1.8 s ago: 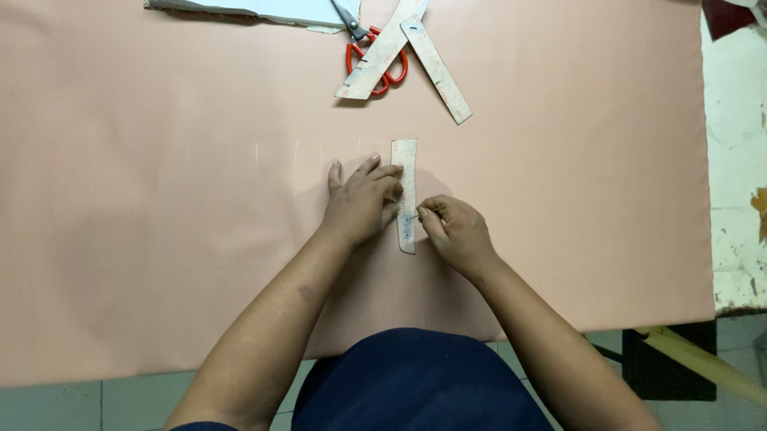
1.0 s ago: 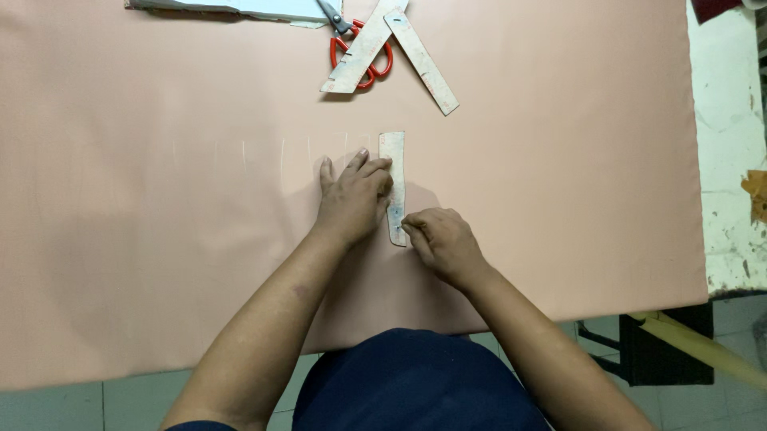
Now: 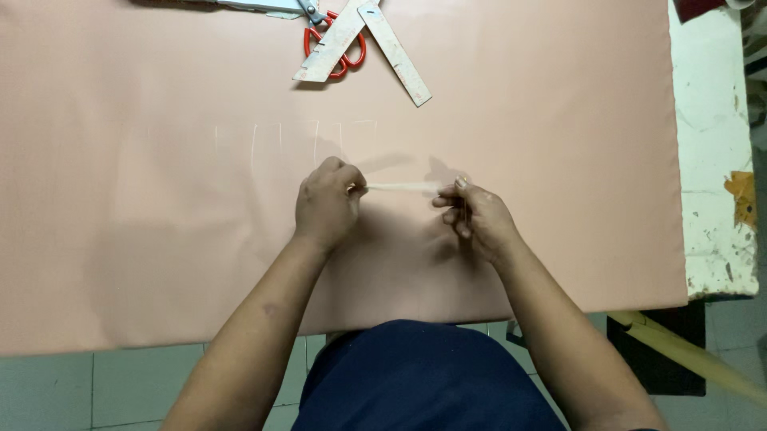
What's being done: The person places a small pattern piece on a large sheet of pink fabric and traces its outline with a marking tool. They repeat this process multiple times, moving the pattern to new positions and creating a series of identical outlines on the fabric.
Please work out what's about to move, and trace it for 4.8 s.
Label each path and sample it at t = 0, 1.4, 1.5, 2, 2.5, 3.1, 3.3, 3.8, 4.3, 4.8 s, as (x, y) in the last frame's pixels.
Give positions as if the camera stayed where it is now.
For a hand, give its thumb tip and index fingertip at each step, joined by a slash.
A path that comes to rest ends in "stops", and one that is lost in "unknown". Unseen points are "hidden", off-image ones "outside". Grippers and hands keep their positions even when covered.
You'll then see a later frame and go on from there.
tapered white pattern piece with blue circles: (399, 187) (393, 179) (393, 178) (391, 178) (393, 179) (387, 178) stops
thin gold marking tool: (464, 208) (419, 198) (419, 199) (417, 200) (417, 200) (390, 166) (382, 178) (373, 129) (387, 114) (400, 193)
left hand: (356, 187)/(357, 188) (385, 222)/(380, 188) (384, 222)/(380, 188) (381, 222)/(377, 189) (383, 222)/(378, 191) (396, 228)/(386, 201) (396, 228)/(384, 196) (391, 219)/(387, 202) (387, 215)/(387, 202) (384, 217)/(388, 195)
right hand: (457, 185)/(439, 195) (410, 220)/(406, 187) (408, 221)/(405, 187) (407, 221)/(404, 188) (408, 220)/(404, 188) (395, 173)/(395, 168) (380, 172)/(384, 172) (373, 125)/(377, 124) (387, 104)/(392, 104) (407, 194)/(409, 190)

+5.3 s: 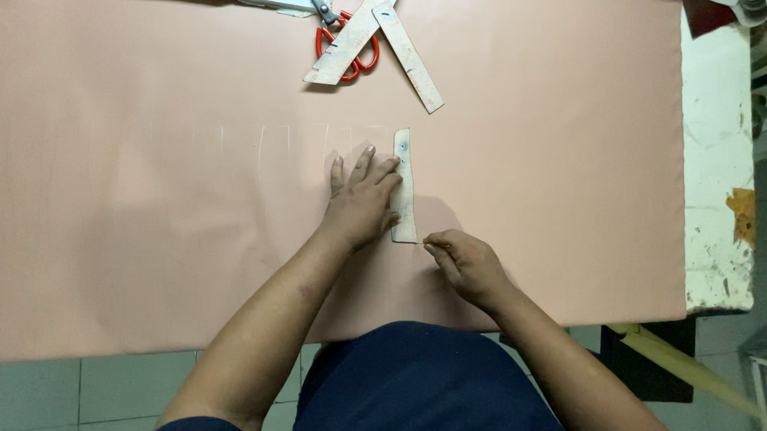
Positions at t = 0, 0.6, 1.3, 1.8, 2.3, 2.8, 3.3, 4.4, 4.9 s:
tapered white pattern piece with blue circles: (404, 187) (401, 184) (402, 183) (403, 184) (391, 176) (421, 170) (446, 184) (435, 181) (435, 181)
thin gold marking tool: (422, 243) (395, 208) (408, 157) (408, 140) (463, 172) (511, 185) (461, 191) stops
left hand: (393, 217)/(398, 184) (385, 186)/(396, 184) (398, 208)/(396, 180) (397, 208)/(396, 181) (407, 211)/(377, 168) (392, 184)/(388, 182) (428, 212)/(426, 176) stops
right hand: (430, 248)/(428, 242) (400, 209)/(399, 204) (417, 158)/(415, 154) (409, 139)/(412, 134) (467, 168)/(455, 172) (499, 188)/(483, 193) (452, 205)/(453, 207) (445, 212)/(447, 175) (445, 212)/(448, 175)

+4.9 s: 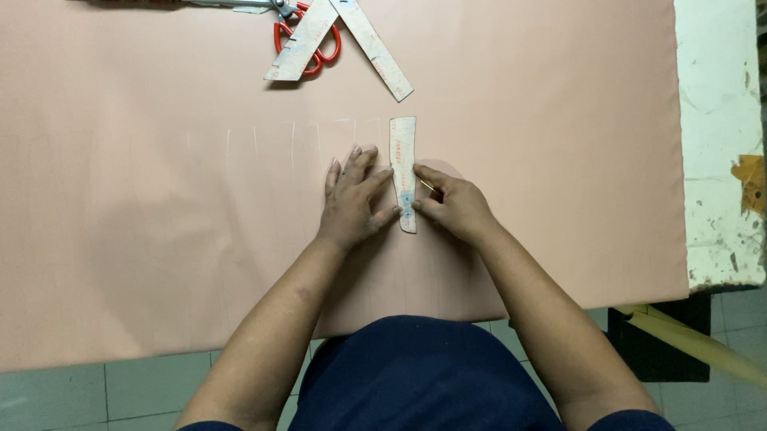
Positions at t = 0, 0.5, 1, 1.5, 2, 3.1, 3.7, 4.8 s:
thin gold marking tool: (427, 184) (426, 185) (426, 181) (426, 182) (400, 171) (409, 107) (418, 216) (401, 176)
left hand: (398, 211)/(390, 170) (397, 213)/(390, 178) (404, 226)/(402, 194) (405, 227)/(403, 195) (410, 219)/(404, 193) (402, 216)/(404, 187) (401, 224)/(403, 191) (399, 176)/(405, 173)
right hand: (416, 205)/(418, 166) (417, 206)/(417, 169) (416, 202)/(419, 168) (417, 202)/(419, 168) (396, 162)/(402, 159) (407, 95)/(412, 95) (424, 220)/(424, 215) (404, 179)/(403, 171)

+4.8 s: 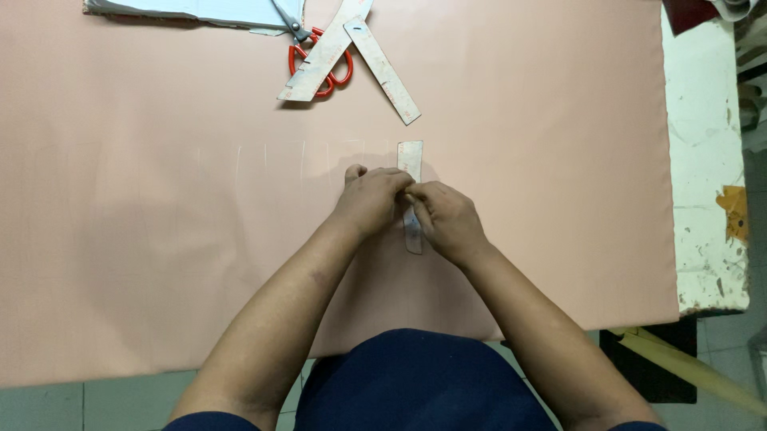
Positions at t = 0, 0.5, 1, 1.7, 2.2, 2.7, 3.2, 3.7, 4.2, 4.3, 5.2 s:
tapered white pattern piece with blue circles: (411, 196) (408, 195) (403, 189) (364, 157) (423, 179) (407, 158) (400, 145) (392, 135) (366, 132) (367, 142) (356, 142)
thin gold marking tool: (409, 196) (412, 226) (408, 233) (467, 220) (452, 205) (435, 187) (435, 180) (425, 173) (390, 138) (370, 114) (342, 51)
left hand: (405, 196)/(411, 193) (402, 200)/(406, 191) (398, 200)/(400, 195) (363, 184)/(345, 163) (398, 190)/(404, 160) (389, 204)/(387, 160) (384, 193)/(381, 151) (377, 188)/(372, 143) (364, 199)/(367, 187) (364, 211)/(363, 182) (353, 195)/(357, 173)
right hand: (412, 199)/(410, 192) (417, 231)/(417, 226) (414, 241)/(415, 237) (474, 220)/(459, 215) (437, 215)/(436, 221) (418, 190)/(423, 179) (419, 186)/(416, 160) (409, 181)/(409, 151) (385, 135)/(381, 125) (375, 130)/(379, 126) (333, 37)/(343, 38)

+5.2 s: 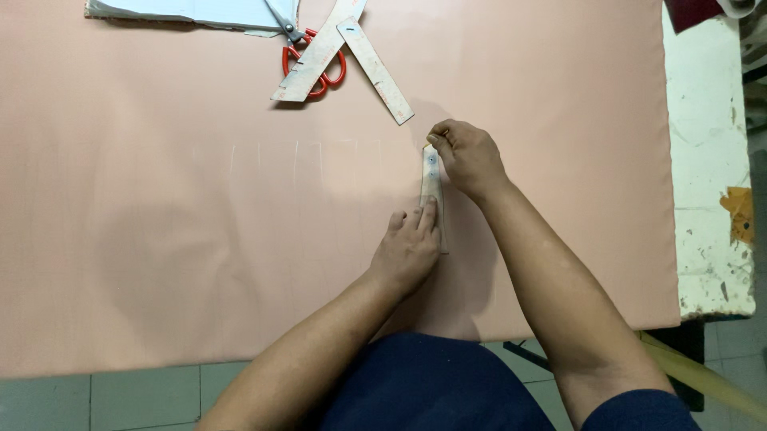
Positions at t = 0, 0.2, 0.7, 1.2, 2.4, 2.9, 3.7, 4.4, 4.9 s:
tapered white pattern piece with blue circles: (431, 199) (431, 198) (437, 211) (446, 222) (443, 234) (443, 236) (426, 247) (421, 252) (415, 255)
thin gold marking tool: (430, 141) (433, 139) (450, 200) (463, 268) (447, 235) (446, 220) hidden hidden hidden
left hand: (430, 239)/(430, 221) (429, 237)/(429, 223) (432, 247)/(434, 238) (437, 260)/(442, 234) (437, 251)/(439, 234) (434, 253)/(439, 236) (422, 268)/(423, 240) (420, 265)/(414, 237) (396, 317)/(391, 290)
right hand: (426, 133)/(430, 131) (432, 130)/(436, 128) (450, 198)/(454, 195) (470, 272)/(470, 268) (450, 232)/(452, 229) (449, 220)/(451, 215) (480, 271)/(465, 271) (513, 384)/(499, 384) (415, 291)/(409, 279)

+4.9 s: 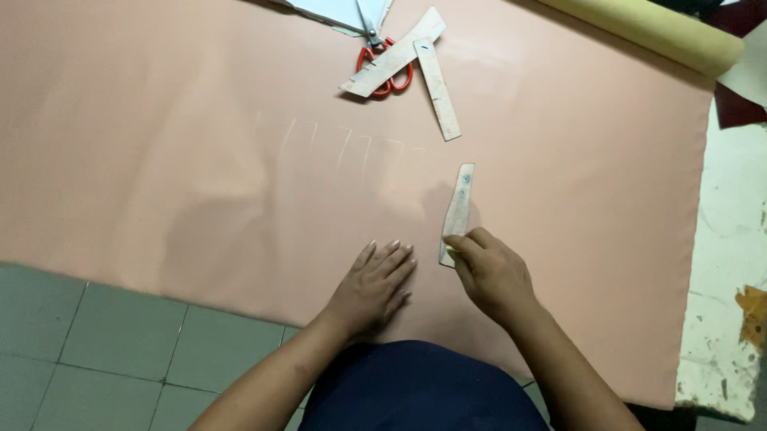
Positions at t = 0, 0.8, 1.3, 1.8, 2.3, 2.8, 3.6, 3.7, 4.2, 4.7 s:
tapered white pattern piece with blue circles: (457, 217) (460, 214) (473, 213) (494, 231) (503, 249) (492, 224) (480, 224) (479, 225) (479, 228) (479, 237)
thin gold marking tool: hidden hidden hidden (511, 264) (554, 226) (514, 247) (509, 243) (507, 247) (509, 249) (511, 252)
left hand: (410, 291)/(413, 255) (269, 248)/(252, 221) (308, 260)/(305, 239) (383, 261)/(381, 237) (392, 259)/(389, 233) (459, 258)/(473, 242) (459, 247)/(472, 229) (457, 251)/(474, 233) (461, 255)/(468, 246) (474, 272)/(478, 223)
right hand: (451, 253)/(447, 236) (430, 262)/(467, 226) (461, 261)/(494, 243) (497, 264)/(500, 262) (534, 223)/(530, 215) (498, 265)/(507, 234) (490, 271)/(501, 231) (491, 273)/(499, 233) (496, 274)/(500, 244) (495, 275)/(501, 236)

